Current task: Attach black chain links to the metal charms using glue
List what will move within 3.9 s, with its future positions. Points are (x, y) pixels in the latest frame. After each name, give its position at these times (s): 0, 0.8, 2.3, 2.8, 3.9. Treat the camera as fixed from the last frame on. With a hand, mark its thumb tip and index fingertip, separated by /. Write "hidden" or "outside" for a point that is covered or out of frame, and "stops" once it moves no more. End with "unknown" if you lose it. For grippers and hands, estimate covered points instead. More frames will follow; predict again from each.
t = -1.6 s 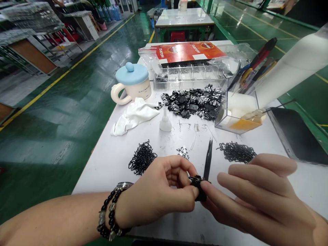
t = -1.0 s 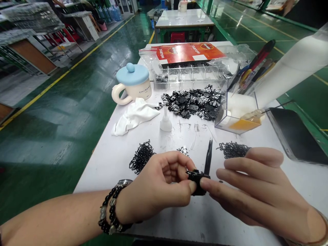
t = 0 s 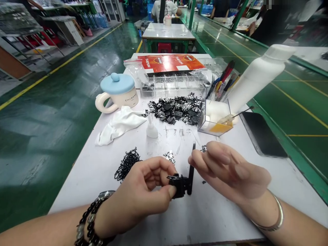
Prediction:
black and silver metal charm: (178, 185) (179, 186) (179, 191) (181, 198) (183, 174)
left hand: (175, 192)/(174, 181) (180, 191)/(174, 181) (171, 199)/(183, 188) (172, 198)/(187, 191) (180, 174)/(183, 173)
right hand: (234, 184)/(226, 164) (236, 177)/(233, 164) (185, 189)/(184, 184) (193, 189)/(190, 194) (184, 178)/(191, 173)

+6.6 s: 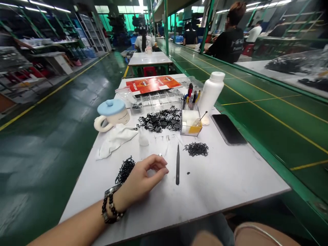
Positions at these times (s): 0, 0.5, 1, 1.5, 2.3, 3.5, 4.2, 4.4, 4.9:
black and silver metal charm: hidden hidden (159, 132) (156, 132) (157, 158) (158, 160) (166, 168) stops
small white glue bottle: (143, 139) (143, 139) (143, 139) (143, 139) (143, 139) (152, 131) (196, 138) (194, 140) (192, 141)
left hand: (166, 168)/(165, 166) (156, 165)/(158, 167) (156, 166)/(159, 168) (153, 158)/(152, 150) (154, 163)/(155, 156) (160, 167)/(158, 153) (170, 174)/(167, 164) stops

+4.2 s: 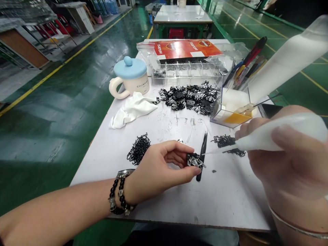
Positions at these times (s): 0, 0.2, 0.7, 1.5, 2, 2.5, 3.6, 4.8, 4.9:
black and silver metal charm: (195, 161) (195, 163) (196, 163) (196, 163) (196, 163) (195, 162) (210, 219) (205, 204) (206, 204)
small white glue bottle: (277, 134) (262, 136) (258, 137) (259, 137) (260, 138) (251, 116) (164, 113) stops
left hand: (201, 173)/(194, 156) (203, 174)/(195, 157) (203, 174)/(195, 157) (203, 174)/(196, 157) (203, 174)/(195, 157) (203, 173)/(196, 157) (213, 241)/(219, 208) (207, 219)/(215, 196) (206, 220)/(215, 196)
right hand: (271, 130)/(278, 141) (251, 132)/(264, 142) (244, 132)/(255, 141) (246, 131)/(258, 141) (249, 133)/(258, 142) (245, 113)/(251, 118) (158, 149)/(155, 149) (183, 152)/(184, 158) (183, 153)/(183, 156)

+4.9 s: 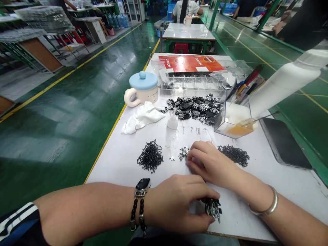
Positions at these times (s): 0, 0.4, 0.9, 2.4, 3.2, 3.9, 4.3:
black and silver metal charm: (213, 208) (217, 219) (220, 220) (205, 178) (201, 167) stops
small black chain link: hidden hidden hidden (210, 152) (212, 162) (206, 164) (206, 164)
left hand: (213, 222)/(220, 201) (217, 233)/(227, 211) (221, 235)/(232, 213) (205, 190)/(213, 167) (198, 181)/(200, 157) (200, 182)/(204, 158) (199, 179)/(202, 156)
right hand: (190, 159)/(189, 163) (173, 159)/(175, 161) (174, 158)/(173, 163) (214, 156)/(212, 152) (213, 165)/(212, 159) (206, 166)/(205, 166) (210, 164)/(211, 168)

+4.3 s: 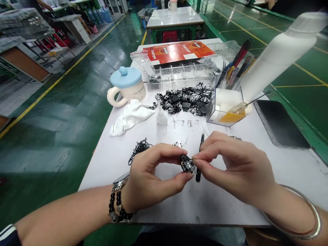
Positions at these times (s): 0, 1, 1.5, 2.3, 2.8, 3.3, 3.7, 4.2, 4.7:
black and silver metal charm: (188, 165) (188, 167) (189, 168) (190, 169) (188, 167) (189, 168) (190, 171) stops
left hand: (187, 176)/(186, 153) (189, 180)/(187, 157) (189, 179)/(187, 156) (188, 181)/(191, 157) (188, 182)/(188, 156) (191, 181)/(191, 157) (192, 185)/(192, 159) (194, 185)/(194, 160) (194, 186)/(194, 160)
right hand: (197, 160)/(196, 165) (201, 163)/(199, 169) (200, 163)/(198, 170) (203, 164)/(202, 173) (196, 164)/(199, 171) (198, 163)/(200, 170) (195, 168)/(198, 172) (191, 170)/(197, 172) (195, 165)/(197, 169)

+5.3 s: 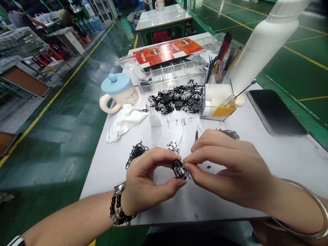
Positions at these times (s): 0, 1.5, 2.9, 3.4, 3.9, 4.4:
black and silver metal charm: (180, 169) (179, 163) stops
small black chain link: (182, 163) (180, 157) stops
left hand: (182, 182)/(180, 159) (179, 174)/(177, 154) (184, 174)/(183, 152) (185, 174)/(182, 153) (184, 172)/(180, 154) (183, 173)/(179, 153)
right hand: (189, 161)/(189, 168) (185, 158)/(183, 164) (187, 155)/(184, 161) (188, 155)/(186, 164) (189, 156)/(186, 164) (182, 159)/(183, 161)

